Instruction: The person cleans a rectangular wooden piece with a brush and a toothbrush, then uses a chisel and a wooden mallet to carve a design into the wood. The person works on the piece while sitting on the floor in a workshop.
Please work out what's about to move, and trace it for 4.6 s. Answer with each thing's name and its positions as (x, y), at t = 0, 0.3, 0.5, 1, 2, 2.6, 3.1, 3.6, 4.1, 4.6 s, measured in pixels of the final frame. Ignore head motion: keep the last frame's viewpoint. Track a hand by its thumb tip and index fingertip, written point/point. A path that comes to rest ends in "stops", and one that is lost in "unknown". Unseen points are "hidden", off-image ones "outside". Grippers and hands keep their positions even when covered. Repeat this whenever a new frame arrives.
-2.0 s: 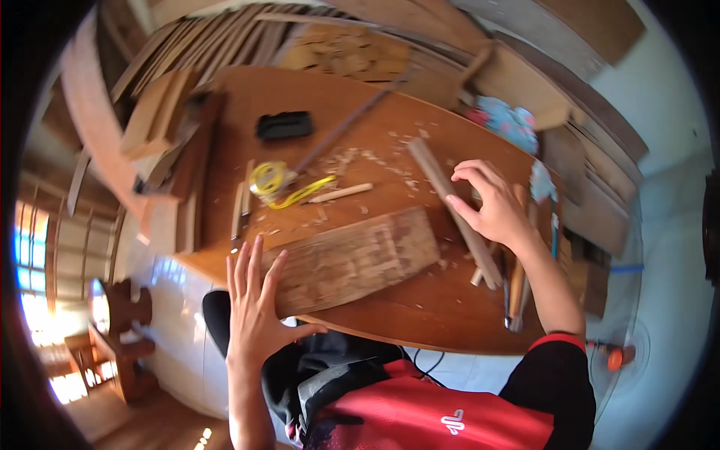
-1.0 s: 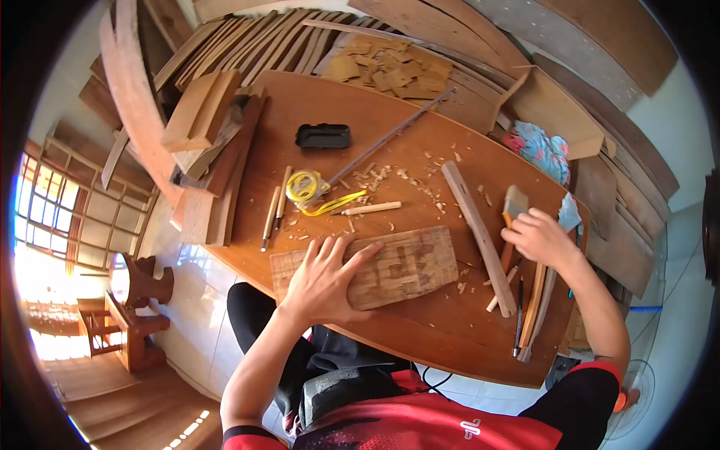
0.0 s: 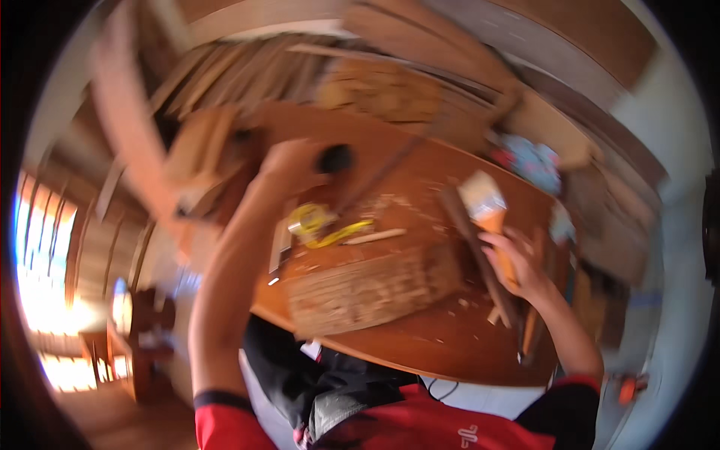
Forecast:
orange-handled paintbrush: (491, 223) (510, 209) (525, 215) (538, 136) (471, 189) (397, 193) (431, 238) (431, 230) (502, 235) (599, 257)
small black case: (331, 160) (448, 206) (476, 215) (519, 143) hidden (507, 149) stops
yellow tape measure: (311, 222) (311, 222) (311, 222) (311, 222) (311, 222) (311, 222) (317, 216) (321, 205) hidden hidden
left hand: (323, 179)/(332, 144) (449, 231)/(441, 187) (468, 263)/(441, 204) (357, 339)/(338, 274) (206, 242)/(204, 240) (299, 211)/(289, 198) (338, 221)/(321, 200) (328, 193)/(316, 198) (363, 203)/(349, 206) (512, 275)/(498, 275)
right hand: (492, 254)/(486, 237) (462, 258)/(491, 234) (486, 255)/(509, 233) (518, 154)/(531, 143) (470, 229)/(472, 210) (400, 239)/(394, 215) (430, 298)/(436, 267) (426, 287)/(435, 259) (479, 282)/(497, 262) (576, 275)/(585, 269)

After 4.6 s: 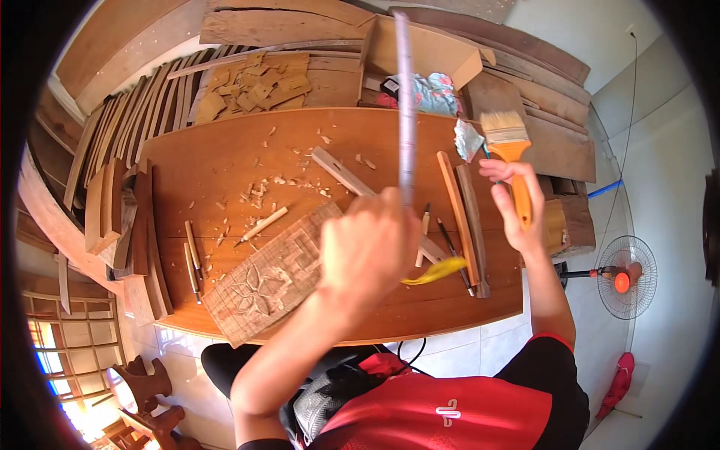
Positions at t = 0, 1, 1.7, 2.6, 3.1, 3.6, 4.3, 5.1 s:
orange-handled paintbrush: (512, 157) (531, 252) (535, 251) (294, 244) stops
left hand: (404, 211)/(388, 216) (494, 252)/(489, 247) (468, 271)/(452, 270) (269, 294)/(258, 278) (271, 297)/(261, 285) (274, 303)/(260, 288) stops
right hand: (491, 187)/(501, 176) (513, 260)/(519, 251) (525, 256)/(530, 243) (342, 269)/(297, 255) (386, 312)/(380, 307) (378, 265)/(375, 260) (373, 261)/(371, 255) (372, 265)/(369, 257)

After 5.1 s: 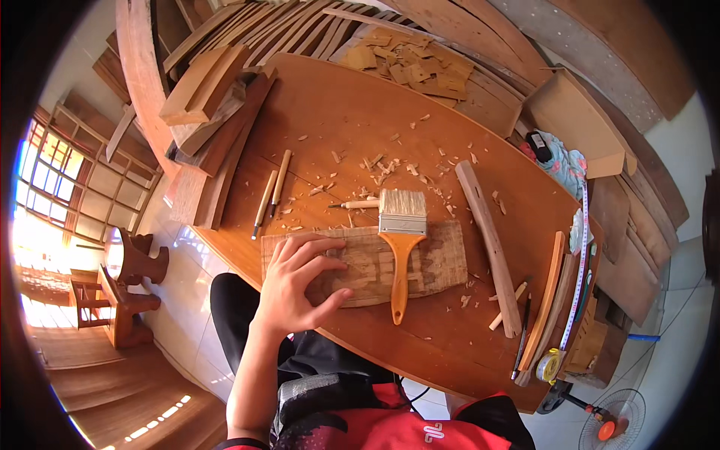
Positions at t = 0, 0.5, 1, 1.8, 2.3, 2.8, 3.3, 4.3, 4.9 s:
orange-handled paintbrush: (402, 242) (402, 242) (402, 242) (406, 234) (558, 289) (609, 287) (612, 300) (594, 297) (575, 284)
long wooden mallet stick: (492, 245) (492, 245) (492, 245) (492, 245) (492, 245) (492, 245) (492, 245) (539, 249) (314, 245)
wooden-handled chisel: (264, 204) (264, 204) (264, 190) (323, 165) hidden hidden hidden hidden hidden
wooden-handled chisel: (280, 181) (280, 181) (280, 181) (333, 160) hidden hidden hidden hidden hidden
wooden-handled pointed chisel: (361, 205) (361, 205) (361, 205) (361, 205) (382, 193) (543, 244) (525, 296) (535, 305) (535, 305)
left hand: (346, 292)/(338, 268) (347, 289)/(340, 269) (276, 185)/(261, 187) (314, 178)/(314, 164) (374, 196)/(370, 181) (525, 255)/(521, 241) (534, 284)/(524, 282) (521, 246)/(537, 233) (354, 312)/(320, 222)
right hand: (432, 294)/(433, 285) (429, 356)/(428, 347) (432, 413)/(438, 401) (390, 267)/(402, 241) (544, 305)/(568, 279) (594, 300)/(614, 289) (594, 304)/(618, 299) (585, 307)/(604, 289) (571, 305)/(582, 273)

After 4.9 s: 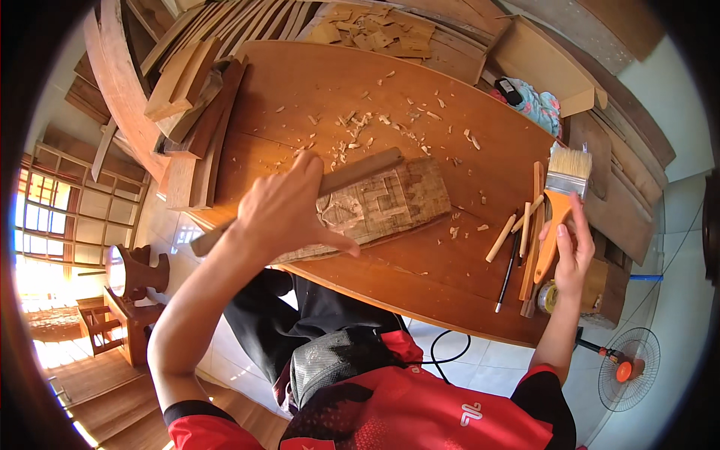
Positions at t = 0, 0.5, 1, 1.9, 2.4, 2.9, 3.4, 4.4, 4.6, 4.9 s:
orange-handled paintbrush: (560, 205) (556, 211) (551, 203) (370, 46) (317, 96) (239, 158) (276, 170) (290, 143) (309, 208) (415, 32)
carved rectangular wooden board: (358, 210) (356, 210) (348, 199) (176, 272) (182, 296) (192, 293) (205, 286) (248, 250) (230, 268) (228, 287)
long wooden mallet stick: (304, 197) (323, 204) (321, 202) (159, 297) (169, 319) (179, 314) (193, 306) (228, 279) (212, 291) (211, 307)
left hand: (349, 254)/(306, 176) (357, 261)/(327, 179) (345, 244)/(316, 178) (193, 320)/(154, 286) (197, 332)/(165, 308) (208, 329)/(174, 302) (222, 322)/(184, 296) (262, 309)/(217, 277) (246, 317)/(205, 282) (245, 328)/(203, 292)
right hand: (561, 227)/(564, 194) (554, 232)/(538, 228) (537, 244)/(542, 223) (356, 61)/(362, 61) (312, 93)/(321, 93) (242, 145)/(250, 142) (279, 152)/(285, 149) (293, 139)/(293, 135) (315, 199)/(318, 194) (411, 37)/(413, 33)

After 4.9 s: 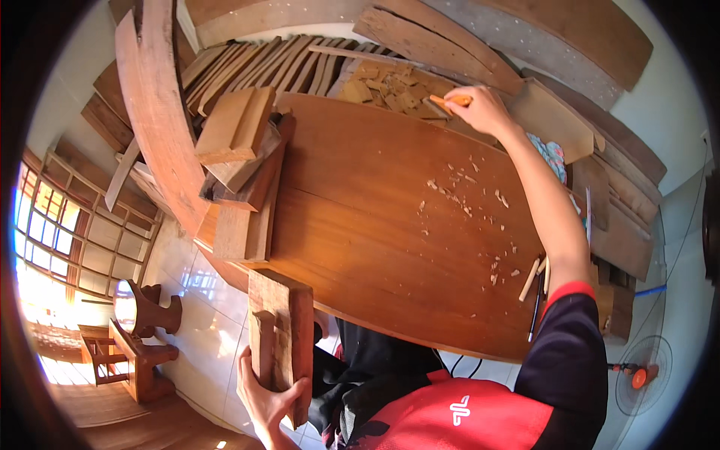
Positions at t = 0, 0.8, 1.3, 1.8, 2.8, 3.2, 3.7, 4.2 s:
orange-handled paintbrush: (448, 102) (444, 259) (413, 242) (379, 218) (416, 139) (484, 279) (481, 173) (466, 122)
carved rectangular wooden board: (283, 341) (301, 326) (311, 312) (282, 333) (293, 343) (316, 328) stops
long wooden mallet stick: (262, 360) (278, 346) (284, 336) (260, 354) (269, 365) (290, 348) (286, 353) (290, 348)
left hand: (302, 379)/(253, 345) (318, 371)/(267, 336) (329, 361)/(279, 327) (301, 374)/(254, 342) (315, 386)/(263, 348) (335, 374)/(279, 332) (335, 378)/(278, 334) (339, 374)/(283, 331)
right hand: (447, 109)/(447, 104) (453, 245)/(446, 241) (427, 237)/(420, 231) (396, 220)/(389, 213) (409, 154)/(411, 150) (490, 271)/(482, 264) (494, 169)/(484, 164) (473, 123)/(470, 117)

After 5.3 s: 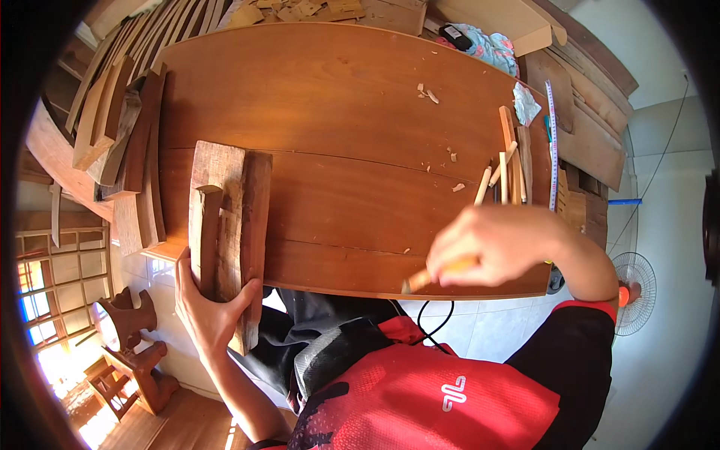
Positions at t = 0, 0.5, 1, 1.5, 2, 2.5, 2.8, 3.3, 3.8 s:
orange-handled paintbrush: (433, 273) (472, 150) (445, 20) (481, 62) (512, 59) (470, 141) (411, 51) (402, 20) (441, 41)
carved rectangular wooden board: (228, 236) (238, 241) (240, 239) (241, 229) (242, 232) (242, 226) stops
long wooden mallet stick: (204, 264) (214, 257) (214, 255) (222, 252) stops
left hand: (250, 282)/(194, 246) (251, 274)/(196, 241) (252, 272)/(196, 240) (258, 267)/(200, 242) (260, 268)/(203, 243) (257, 269)/(204, 248) (263, 266)/(208, 245) (264, 262)/(210, 240) (266, 264)/(208, 236)
right hand: (445, 271)/(440, 267) (491, 147)/(481, 144) (454, 35)/(445, 27) (480, 50)/(475, 54) (500, 38)/(501, 46) (452, 99)/(461, 120) (421, 46)/(416, 60) (403, 11)/(410, 24) (441, 52)/(443, 61)

